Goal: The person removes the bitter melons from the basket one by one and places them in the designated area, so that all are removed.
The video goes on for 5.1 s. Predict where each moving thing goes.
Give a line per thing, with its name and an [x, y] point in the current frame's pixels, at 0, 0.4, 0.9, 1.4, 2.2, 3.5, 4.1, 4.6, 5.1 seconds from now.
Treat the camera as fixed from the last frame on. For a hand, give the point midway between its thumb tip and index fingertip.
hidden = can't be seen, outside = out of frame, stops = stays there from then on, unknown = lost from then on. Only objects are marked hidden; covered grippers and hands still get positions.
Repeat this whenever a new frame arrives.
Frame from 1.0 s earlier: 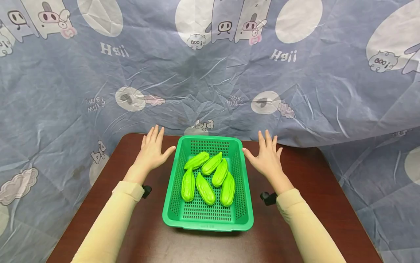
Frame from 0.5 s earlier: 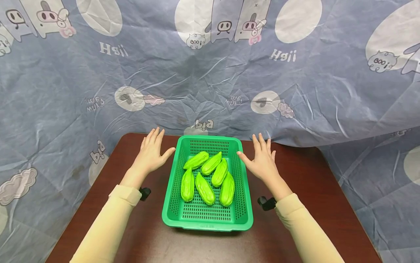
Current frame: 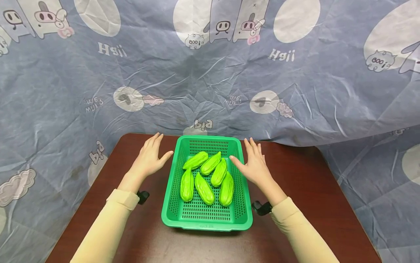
left hand: [172, 143] [172, 146] [172, 151] [174, 157] [177, 162] [178, 169] stops
right hand: [243, 147] [236, 150] [230, 157] [227, 165] [228, 172] [227, 183] [225, 184] [226, 183] [227, 177]

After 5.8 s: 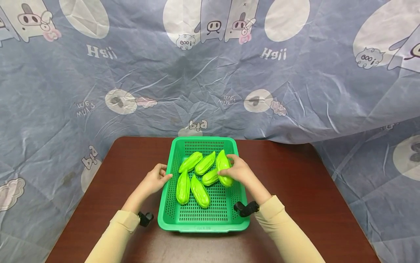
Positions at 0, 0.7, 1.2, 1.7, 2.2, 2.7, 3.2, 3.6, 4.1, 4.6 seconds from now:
green bitter melon: [224, 169] [235, 158] [249, 155] [257, 158] [256, 161] [255, 165] [254, 169] [254, 171] stops
right hand: [228, 164] [240, 153] [254, 151] [262, 155] [261, 159] [260, 164] [260, 167] stops

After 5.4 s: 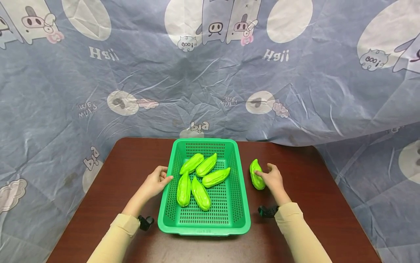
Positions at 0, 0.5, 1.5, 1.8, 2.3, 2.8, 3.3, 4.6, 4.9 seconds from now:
right hand: [267, 168] [270, 157] [254, 142] [245, 144] [233, 148] [225, 156] [223, 163] [220, 170] [219, 173]

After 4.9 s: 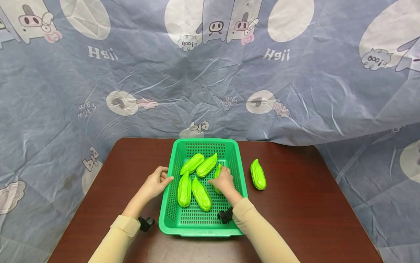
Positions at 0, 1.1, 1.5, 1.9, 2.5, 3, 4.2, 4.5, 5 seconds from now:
green bitter melon: [219, 179] [219, 177] [220, 177] [219, 174] [222, 164] [231, 158] [264, 152] [270, 156] [275, 164]
right hand: [220, 173] [221, 175] [222, 174] [223, 172] [225, 163] [234, 156] [269, 150] [276, 153] [281, 161]

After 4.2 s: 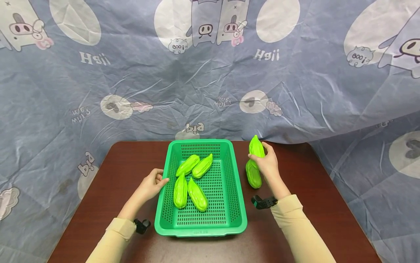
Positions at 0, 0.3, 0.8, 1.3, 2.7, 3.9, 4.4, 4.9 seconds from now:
green bitter melon: [257, 150] [262, 154] [268, 162] [268, 167] [265, 172] [263, 174] stops
right hand: [262, 149] [268, 151] [274, 159] [275, 164] [272, 171] [270, 172] [272, 169] [276, 161]

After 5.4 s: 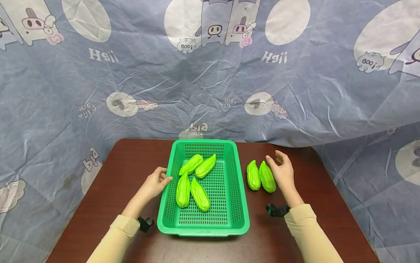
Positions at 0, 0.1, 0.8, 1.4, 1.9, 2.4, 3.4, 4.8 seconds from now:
right hand: [277, 153] [276, 152] [258, 145] [237, 147] [222, 153] [210, 162] [201, 179] [201, 192]

